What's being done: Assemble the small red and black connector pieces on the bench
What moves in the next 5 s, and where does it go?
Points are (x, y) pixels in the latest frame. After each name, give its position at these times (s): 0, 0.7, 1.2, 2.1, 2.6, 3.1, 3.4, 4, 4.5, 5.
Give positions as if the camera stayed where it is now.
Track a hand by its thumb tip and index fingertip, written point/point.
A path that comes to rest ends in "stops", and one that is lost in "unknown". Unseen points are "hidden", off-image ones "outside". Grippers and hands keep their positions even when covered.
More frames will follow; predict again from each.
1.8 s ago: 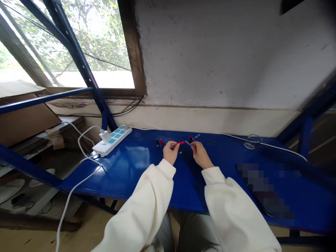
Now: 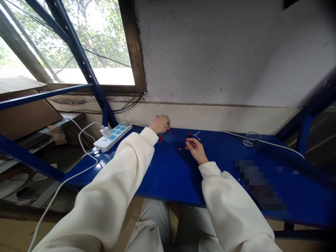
red connector housing: (170, 130) (164, 139) stops
black connector housing: hidden hidden hidden hidden hidden (184, 139) (178, 142) (175, 141) (176, 141) (180, 142)
translucent connector insert: hidden hidden hidden hidden hidden hidden (193, 142) (186, 142) (182, 142) hidden
left hand: (170, 129)/(169, 128) (164, 136)/(164, 136) (164, 137)/(164, 136) (188, 142)/(192, 133) (190, 139)/(191, 137) (186, 140)/(186, 139) (180, 142)/(178, 142) (176, 142)/(174, 142) (173, 140)/(172, 140) (177, 141)/(176, 140)
right hand: (187, 142)/(186, 140) (187, 143)/(186, 142) (192, 143)/(190, 141) (195, 143)/(196, 139) (195, 142)/(195, 139) (195, 144)/(194, 143) (196, 147)/(193, 146) (192, 146)/(189, 145) (187, 145)/(185, 144) (185, 145)/(183, 142)

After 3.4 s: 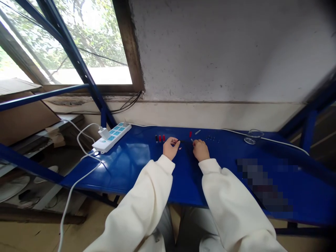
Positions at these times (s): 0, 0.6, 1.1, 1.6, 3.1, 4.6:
black connector housing: (177, 142) (174, 141) (176, 140) (179, 142) (170, 136) hidden
translucent connector insert: (193, 141) (186, 141) (182, 141) hidden hidden hidden
left hand: (179, 142)/(178, 142) (176, 141)/(174, 142) (173, 140)/(171, 140) (176, 140)/(176, 139) (170, 135)/(170, 134) (185, 139)/(188, 135)
right hand: (196, 146)/(193, 145) (192, 145)/(189, 144) (187, 144)/(184, 144) (185, 145)/(183, 141) (186, 144)/(184, 138) (202, 136)/(201, 135)

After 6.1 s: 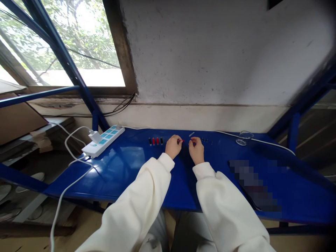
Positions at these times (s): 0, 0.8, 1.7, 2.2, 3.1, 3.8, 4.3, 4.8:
red connector housing: (183, 141) (176, 145) (177, 143) (172, 142) (178, 143) (173, 142) (167, 142) (166, 141)
translucent connector insert: (192, 134) hidden (182, 138) (178, 141) hidden hidden hidden hidden
left hand: (181, 142)/(182, 142) (174, 145)/(175, 142) (174, 144)/(173, 143) (169, 141)/(169, 142) (176, 144)/(175, 143) (165, 140)/(165, 137) (159, 142)/(160, 141) (172, 147)/(172, 150)
right hand: (191, 141)/(191, 139) (184, 137)/(188, 134) (186, 138)/(185, 137) (184, 140)/(183, 141) (183, 141)/(181, 141) (172, 146)/(172, 145) (166, 145)/(167, 146) (176, 148)/(176, 146)

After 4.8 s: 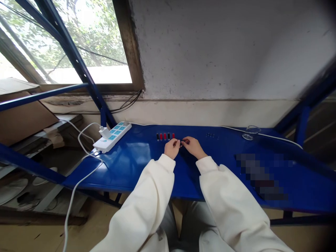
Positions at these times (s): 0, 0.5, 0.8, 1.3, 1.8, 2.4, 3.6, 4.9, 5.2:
red connector housing: (173, 136) (173, 136) (173, 136) (173, 136) (175, 137) (177, 139) (183, 137) (180, 141) (180, 141)
left hand: (180, 141)/(180, 145) (181, 142)/(181, 147) (181, 143)/(182, 147) (181, 143)/(181, 147) (178, 140)/(175, 133) (175, 137)/(177, 135) (178, 136)/(179, 136) stops
right hand: (183, 142)/(183, 141) (187, 143)/(185, 145) (186, 144)/(184, 145) (187, 144)/(185, 145) (186, 144)/(184, 145) (185, 144)/(183, 146) (189, 137)/(187, 139) (182, 143)/(181, 143) (181, 145)/(181, 145)

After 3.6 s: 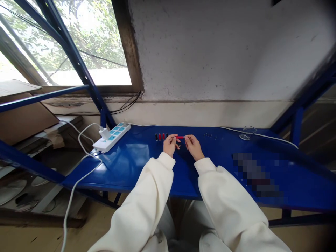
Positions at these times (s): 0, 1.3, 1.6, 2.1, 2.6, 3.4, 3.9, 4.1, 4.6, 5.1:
red connector housing: (181, 137) (178, 141) (178, 141) (185, 136) (189, 129) stops
translucent connector insert: (185, 137) hidden (181, 139) hidden hidden (191, 129) stops
left hand: (176, 136)/(178, 136) (177, 137)/(179, 137) (177, 137)/(179, 137) (176, 140)/(176, 138) (178, 143)/(181, 142) (179, 144)/(182, 142) (179, 145)/(182, 143) (178, 145)/(181, 143) (172, 142)/(168, 131) (169, 139)/(169, 133)
right hand: (186, 137)/(185, 139) (180, 143)/(179, 143) (179, 145)/(179, 145) (183, 138)/(185, 139) (188, 132)/(189, 133) (190, 134)/(190, 133) (189, 134)/(189, 133) (189, 134)/(189, 133) (189, 135)/(190, 133) (189, 138)/(191, 137)

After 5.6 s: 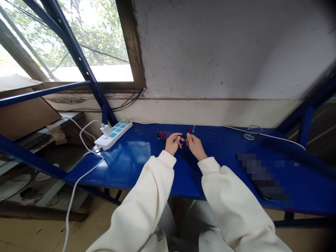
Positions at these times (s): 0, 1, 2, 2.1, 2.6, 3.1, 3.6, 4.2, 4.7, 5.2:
black connector housing: (182, 137) (182, 137) (182, 136) (182, 136) (180, 136) (178, 138) (178, 139) (180, 139) (192, 132) (192, 131)
left hand: (181, 136)/(181, 135) (179, 135)/(180, 141) (181, 136)/(181, 135) (182, 136)/(182, 135) (179, 134)/(181, 134) (176, 132)/(177, 138) (177, 132)/(178, 139) (178, 135)/(179, 137) (184, 143)/(185, 144) (183, 142)/(185, 144)
right hand: (188, 134)/(187, 143) (188, 135)/(187, 143) (188, 134)/(186, 140) (189, 134)/(187, 142) (190, 133)/(188, 142) (193, 132)/(190, 139) (180, 142)/(180, 141) (180, 144)/(181, 145) (191, 135)/(193, 136) (190, 135)/(191, 135)

